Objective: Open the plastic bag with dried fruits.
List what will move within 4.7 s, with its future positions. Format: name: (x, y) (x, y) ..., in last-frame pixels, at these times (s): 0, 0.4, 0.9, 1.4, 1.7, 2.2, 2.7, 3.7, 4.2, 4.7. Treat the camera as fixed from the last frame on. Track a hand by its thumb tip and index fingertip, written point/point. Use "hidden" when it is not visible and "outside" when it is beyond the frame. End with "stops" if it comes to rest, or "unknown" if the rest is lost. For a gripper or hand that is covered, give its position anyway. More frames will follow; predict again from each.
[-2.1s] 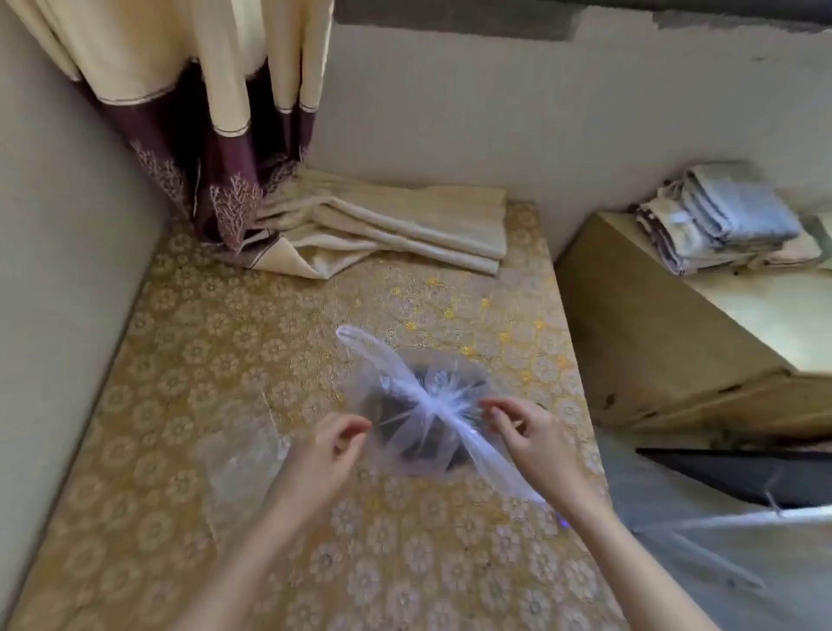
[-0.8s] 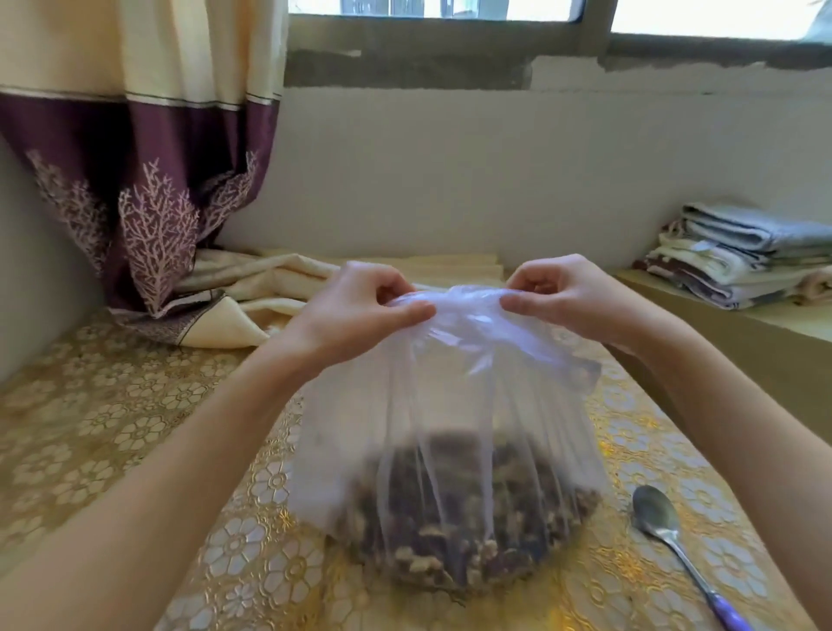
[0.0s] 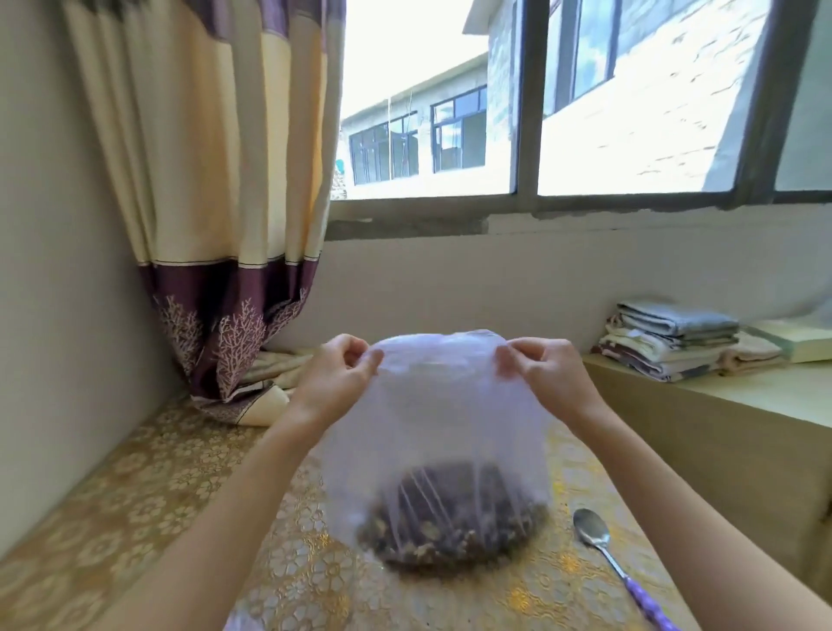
thin plastic bag of dried fruits: (442, 468) (441, 478) (431, 503) (440, 517) (438, 527) (422, 517) (446, 512) (432, 539) stops
left hand: (380, 345)/(375, 352) (319, 349)/(327, 349) (319, 377)/(330, 379) (285, 442)/(279, 436) (277, 445)/(285, 434) (383, 498)/(392, 439) (341, 475)/(345, 482) (379, 519)/(392, 484) (308, 581)/(315, 584) (348, 533)/(359, 503)
right hand: (498, 347)/(493, 370) (533, 349)/(529, 359) (437, 387)/(429, 369) (490, 478)/(504, 427) (524, 520)/(563, 526) (449, 507)/(454, 450) (525, 431)/(512, 435) (473, 516)/(460, 477) (558, 550)/(544, 552) (492, 503)/(490, 479)

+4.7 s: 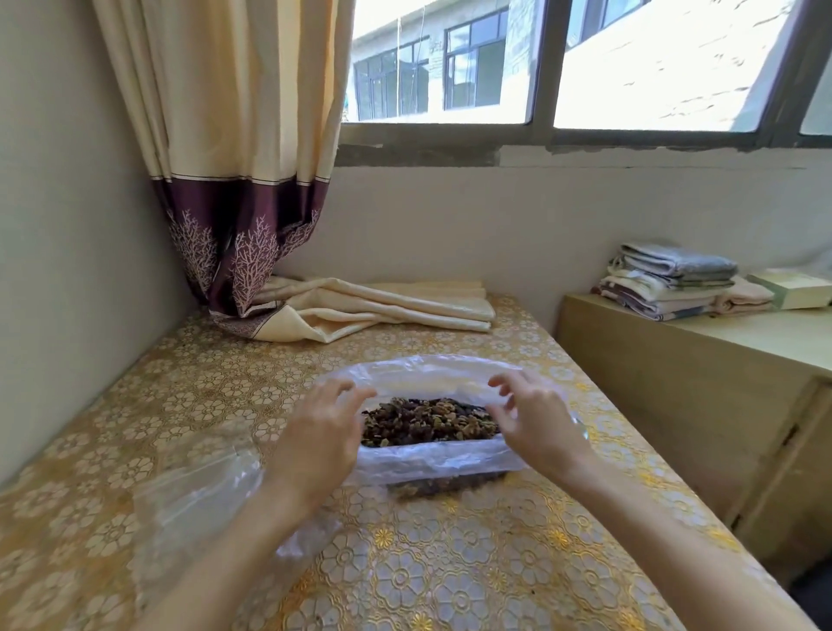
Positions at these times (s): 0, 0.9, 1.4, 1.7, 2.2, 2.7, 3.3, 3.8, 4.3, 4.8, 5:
left hand: (361, 417)/(371, 393) (363, 384)/(369, 396) (395, 438)/(398, 414) (371, 477)/(377, 460) (349, 454)/(346, 472) (346, 460)/(341, 476) (372, 407)/(388, 375) (373, 386)/(370, 405) (365, 383)/(364, 385) (390, 466)/(377, 397) (388, 474)/(369, 402)
right hand: (488, 399)/(487, 381) (485, 378)/(484, 385) (478, 412)/(474, 412) (499, 454)/(490, 428) (545, 469)/(529, 455) (530, 470)/(530, 465) (495, 392)/(487, 372) (493, 383)/(497, 404) (500, 384)/(500, 391) (486, 407)/(493, 380) (496, 433)/(504, 396)

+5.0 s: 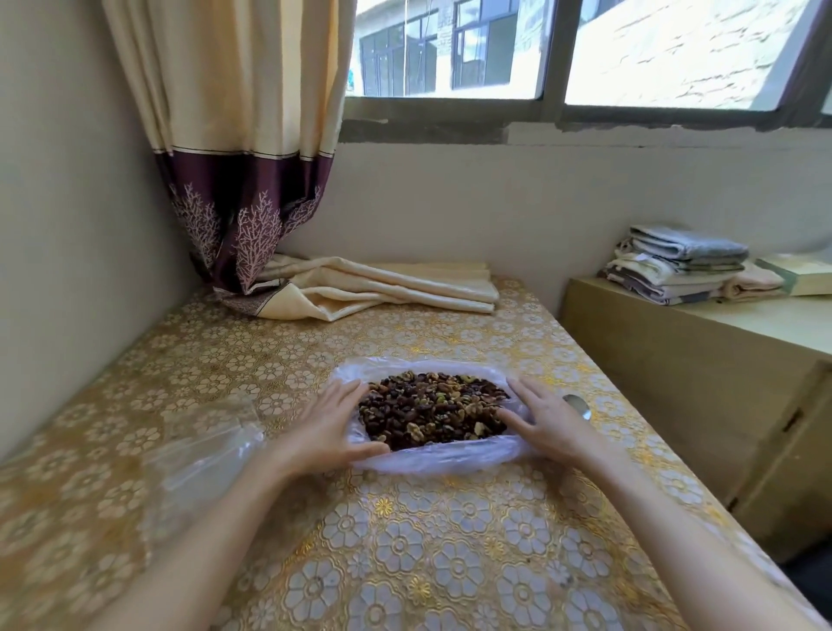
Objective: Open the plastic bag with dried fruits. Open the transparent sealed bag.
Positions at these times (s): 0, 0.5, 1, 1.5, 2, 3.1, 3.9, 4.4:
small transparent zip bag: (221, 492) (259, 486) (247, 407) (348, 425) (342, 447) (351, 441) (361, 437) (363, 430)
left hand: (389, 447)/(372, 378) (282, 468)/(246, 416) (228, 389)/(214, 382) (359, 457)/(364, 458) (395, 483)/(385, 485) (389, 472)/(387, 474) (375, 453)/(371, 465) (365, 454)/(367, 450)
right hand: (496, 410)/(506, 374) (388, 465)/(386, 438) (369, 483)/(362, 446) (395, 463)/(388, 465) (386, 471)/(374, 465) (388, 475)/(382, 479) (429, 440)/(427, 452) (387, 451)/(381, 449)

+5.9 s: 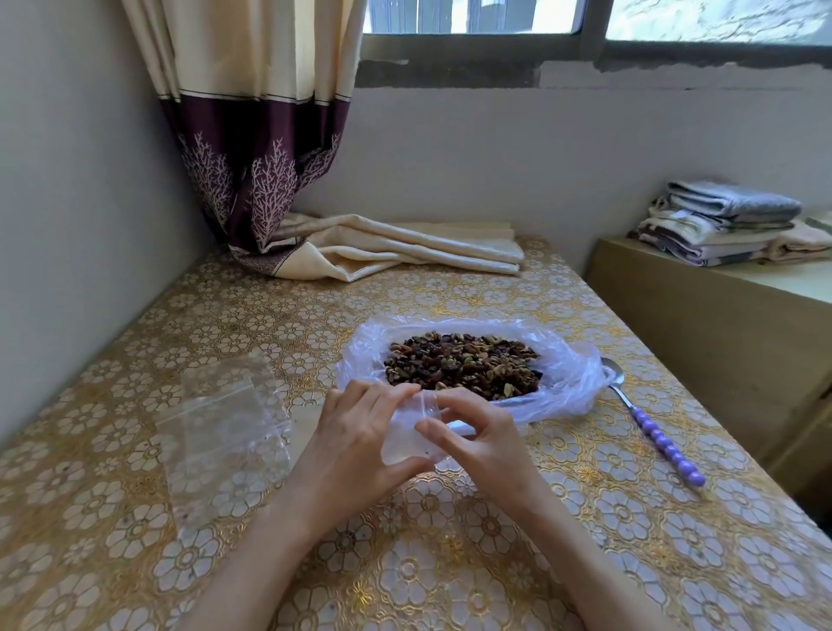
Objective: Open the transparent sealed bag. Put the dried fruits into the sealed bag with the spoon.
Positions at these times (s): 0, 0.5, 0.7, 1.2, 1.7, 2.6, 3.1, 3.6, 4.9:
small transparent zip bag: (397, 427) (362, 407) (369, 409) (358, 403) (341, 396) (345, 396) (373, 384) (372, 386) (379, 400)
metal spoon with purple beaded handle: (642, 419) (642, 419) (642, 415) (657, 387) (576, 349) (570, 378) (568, 368) (489, 339) (574, 361)
left hand: (442, 462)/(418, 386) (403, 416)/(373, 363) (413, 422)/(374, 362) (387, 411)/(358, 367) (373, 396)/(346, 357) (379, 402)/(342, 352) (407, 389)/(364, 338) (403, 394)/(368, 348) (412, 433)/(363, 356)
right hand: (415, 421)/(412, 397) (539, 372)/(529, 372) (635, 406)/(648, 396) (668, 404)/(676, 410) (594, 342)/(585, 346) (599, 360)/(572, 380) (606, 359)/(582, 368) (535, 323)/(510, 336) (605, 338)/(589, 362)

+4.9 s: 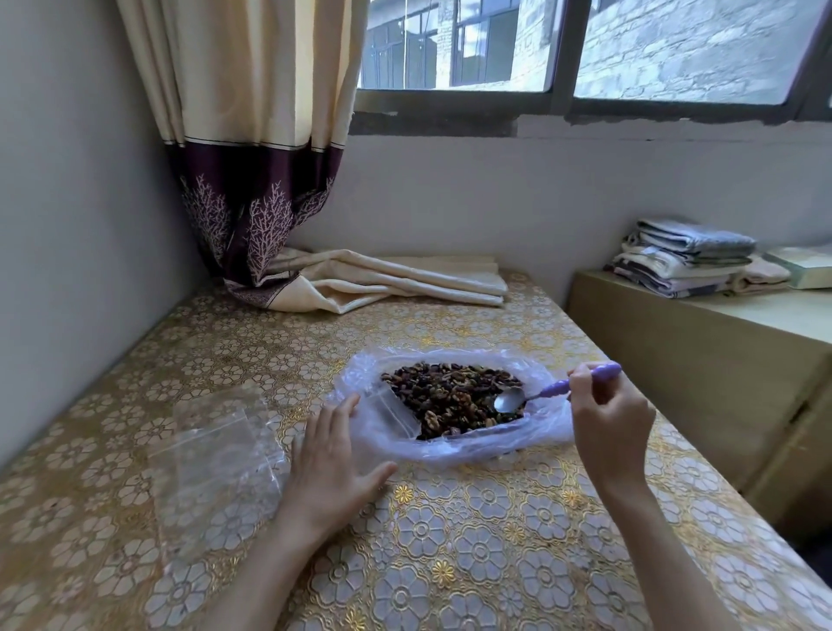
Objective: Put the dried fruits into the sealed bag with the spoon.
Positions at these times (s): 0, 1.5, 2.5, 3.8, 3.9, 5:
metal spoon with purple beaded handle: (553, 389) (512, 394) (437, 398) (509, 377) (510, 381) (510, 372)
left hand: (403, 461)/(356, 386) (395, 438)/(372, 399) (391, 439)/(362, 398) stops
right hand: (581, 367)/(567, 390) (532, 387)/(511, 394) (465, 385)/(446, 390) (523, 374)/(513, 371) (531, 374)/(519, 376) (545, 368)/(527, 368)

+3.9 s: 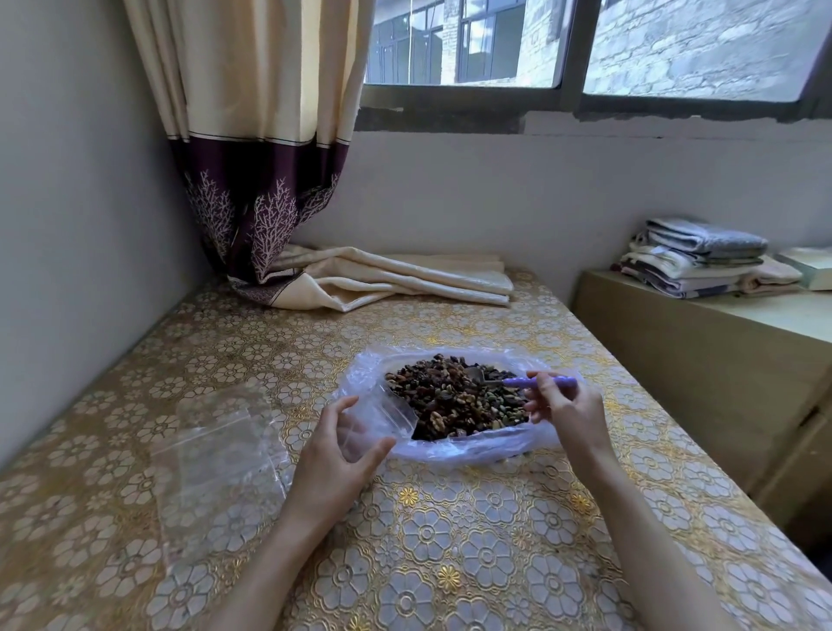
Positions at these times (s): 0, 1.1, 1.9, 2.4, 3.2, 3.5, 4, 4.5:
metal spoon with purple beaded handle: (517, 383) (517, 374) (416, 394) (525, 360) (524, 395) (528, 394) (514, 377) (420, 405)
right hand: (539, 376)/(526, 378) (554, 370)/(535, 370) (445, 383)/(425, 380) (557, 355)/(541, 350) (552, 375)/(535, 392) (566, 379)/(547, 392) (557, 359)/(535, 370) (442, 386)/(426, 393)

